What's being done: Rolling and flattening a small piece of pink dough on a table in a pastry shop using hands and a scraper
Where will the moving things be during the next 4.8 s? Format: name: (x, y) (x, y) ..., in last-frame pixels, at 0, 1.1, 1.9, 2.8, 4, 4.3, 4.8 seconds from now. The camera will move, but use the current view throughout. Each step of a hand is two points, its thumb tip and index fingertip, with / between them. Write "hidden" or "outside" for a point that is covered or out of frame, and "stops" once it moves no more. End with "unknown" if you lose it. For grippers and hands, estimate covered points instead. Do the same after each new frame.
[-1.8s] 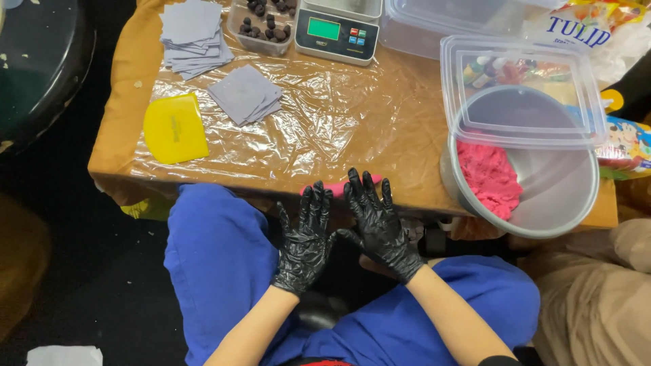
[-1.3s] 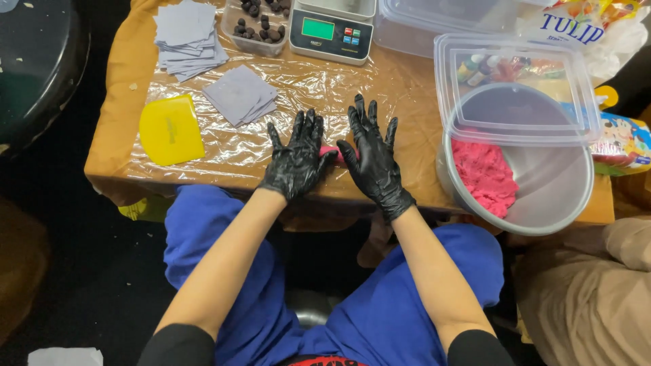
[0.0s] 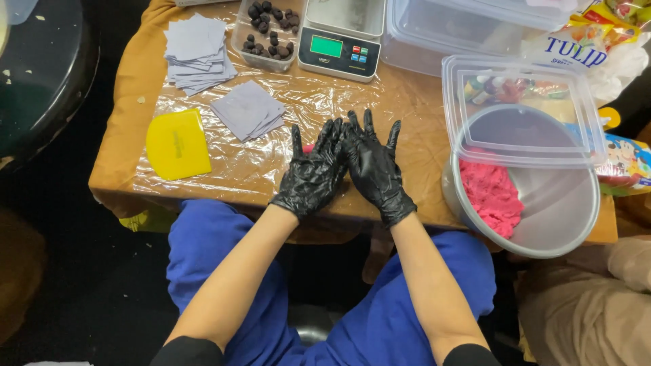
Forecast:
left hand: (348, 166)/(350, 132) (338, 165)/(329, 128) (321, 169)/(304, 128) (331, 188)/(333, 152) (330, 182)/(313, 138) (323, 178)/(300, 131) (203, 114)/(179, 89)
right hand: (341, 142)/(341, 119) (343, 166)/(362, 126) (356, 165)/(379, 130) (334, 186)/(340, 149) (357, 179)/(376, 141) (351, 168)/(372, 131) (231, 162)/(233, 126)

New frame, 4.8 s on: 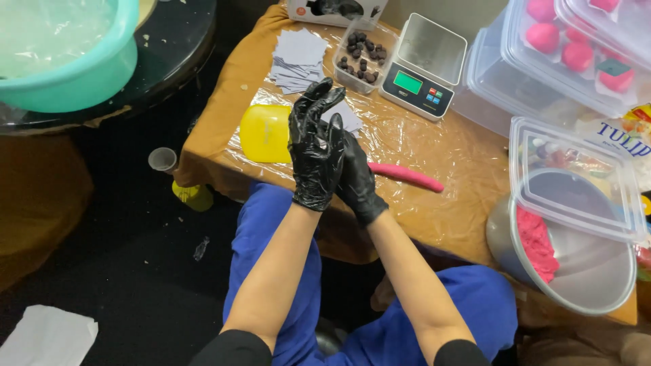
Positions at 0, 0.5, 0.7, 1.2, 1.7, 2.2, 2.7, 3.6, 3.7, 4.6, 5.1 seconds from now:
yellow plastic scraper: (267, 133) (262, 126) (266, 122) (347, 114) (444, 146) (448, 174) (437, 158) (426, 162) (425, 163) (411, 157) (421, 159)
left hand: (336, 111)/(329, 86) (265, 108)/(265, 92) (249, 107)/(245, 89) (315, 101)/(293, 77) (388, 150)/(384, 135) (372, 153)/(373, 139) (367, 154)/(366, 140) (367, 160)/(364, 147) (367, 160)/(363, 147) (364, 163)/(359, 153) (365, 163)/(356, 153)
right hand: (315, 158)/(326, 127) (269, 118)/(273, 100) (266, 92)/(288, 94) (357, 97)/(366, 77) (452, 157)/(462, 139) (446, 182)/(473, 162) (431, 175)/(448, 156) (423, 171)/(442, 153) (424, 176)/(440, 153) (409, 166)/(427, 148) (421, 171)/(439, 152)

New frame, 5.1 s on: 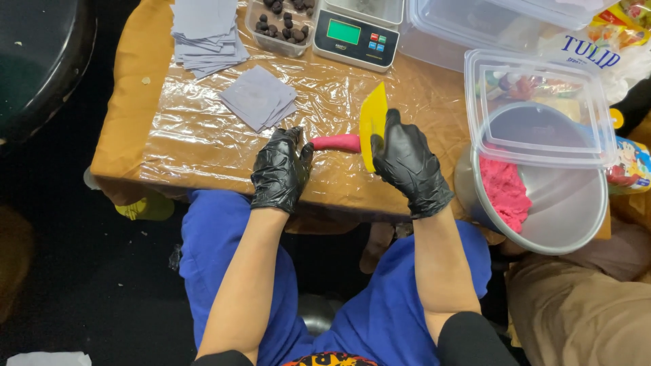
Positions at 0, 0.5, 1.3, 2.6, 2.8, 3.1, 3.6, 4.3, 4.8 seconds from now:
pink dough log: (344, 142) (331, 140) (326, 143) (351, 146) (316, 144) (338, 144) (338, 144) (338, 144) (356, 139)
yellow plastic scraper: (372, 125) (348, 121) (334, 116) (315, 156) (334, 164) (318, 93) (167, 101) (181, 107) (181, 107)
left hand: (312, 143)/(301, 132) (307, 143)/(297, 130) (311, 144)/(300, 131) (309, 144)/(299, 131) (305, 140)/(294, 124) (284, 125)/(266, 100) (200, 82)/(154, 68) (274, 95)/(272, 82) (346, 147)/(336, 120)
right hand: (373, 140)/(391, 113) (352, 134)/(365, 116) (336, 138)/(349, 113) (320, 147)/(334, 144) (334, 166)/(351, 153) (330, 108)/(333, 84) (234, 112)/(231, 92) (360, 138)/(361, 111) (359, 159)/(361, 124)

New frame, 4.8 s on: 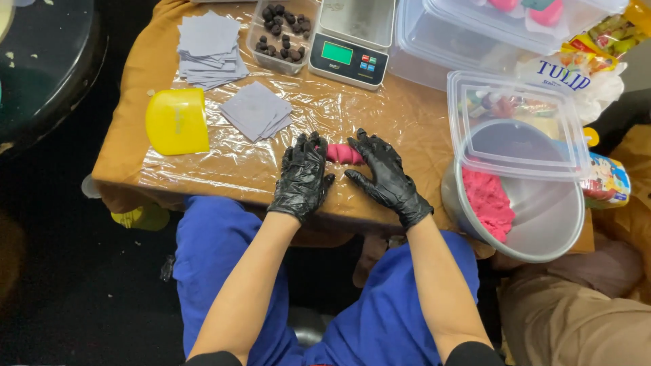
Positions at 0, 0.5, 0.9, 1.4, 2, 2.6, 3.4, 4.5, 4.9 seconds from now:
pink dough log: (344, 154) (351, 154) (348, 153) (349, 154) (351, 155) (345, 154) (332, 153) stops
large pink dough piece: hidden hidden hidden hidden hidden hidden (376, 117) (356, 15) (357, 21)
left hand: (335, 161)/(325, 136) (332, 173)/(319, 132) (333, 174)/(319, 131) (334, 174)/(319, 131) (334, 173)/(318, 133) (326, 166)/(312, 133) (324, 163)/(310, 135) (324, 169)/(309, 133) (325, 169)/(309, 134)
right hand: (347, 173)/(349, 140) (368, 59)/(375, 75) (363, 56)/(385, 70) (351, 53)/(374, 68) (373, 132)/(379, 121) (360, 170)/(359, 155) (381, 119)/(379, 113) (381, 14)/outside (381, 26)/(368, 25)

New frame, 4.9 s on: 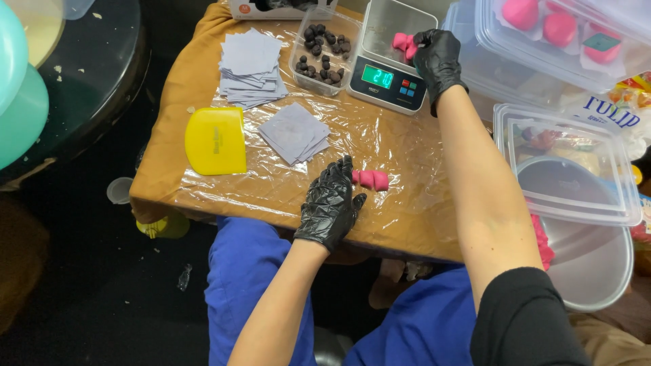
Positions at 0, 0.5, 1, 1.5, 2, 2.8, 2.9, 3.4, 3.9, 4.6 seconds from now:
pink dough log: (370, 179) (372, 178) (376, 178) (372, 179) (369, 178) hidden hidden hidden (350, 177) (349, 169)
medium pink dough piece: hidden hidden hidden (415, 50) (400, 47) stops
small pink dough piece: hidden hidden hidden hidden hidden (409, 83) (413, 48) (403, 36) (390, 38) (390, 38)
left hand: (361, 194)/(348, 157) (368, 188)/(357, 156) (371, 185)/(363, 155) (369, 183)/(362, 159) (365, 182)/(359, 163) (362, 178)/(361, 165) (360, 177)/(359, 165) (353, 182)/(361, 167) (342, 180)/(348, 178) (348, 175)/(343, 169)
right hand: (423, 47)/(409, 47) (387, 187)/(371, 159) (385, 182)/(390, 171) (414, 54)/(427, 50) (409, 71)/(410, 58) (399, 86)/(406, 76) (411, 41)/(413, 43) (401, 35)/(403, 7) (367, 166)/(358, 156) (350, 171)/(349, 163)

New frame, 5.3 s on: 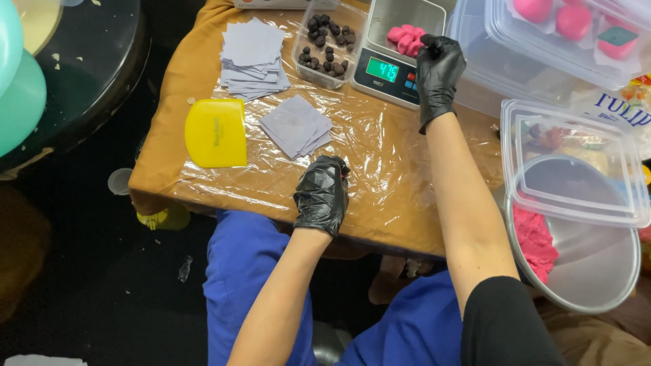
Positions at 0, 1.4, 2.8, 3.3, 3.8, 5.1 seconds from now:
pink dough log: (345, 175) hidden (333, 140) stops
tiny pink dough piece: (415, 48) (418, 47) (406, 71) (416, 44) (406, 68) (413, 48)
left hand: (338, 173)/(342, 168) (347, 174)/(342, 165) (341, 129)/(335, 127) (337, 133)/(339, 131) (338, 134)/(339, 128) (337, 133)/(337, 124)
right hand: (426, 44)/(425, 36) (421, 54)/(429, 39) (397, 71)/(400, 62) (423, 33)/(425, 42) (441, 51)/(451, 42) (427, 57)/(417, 47)

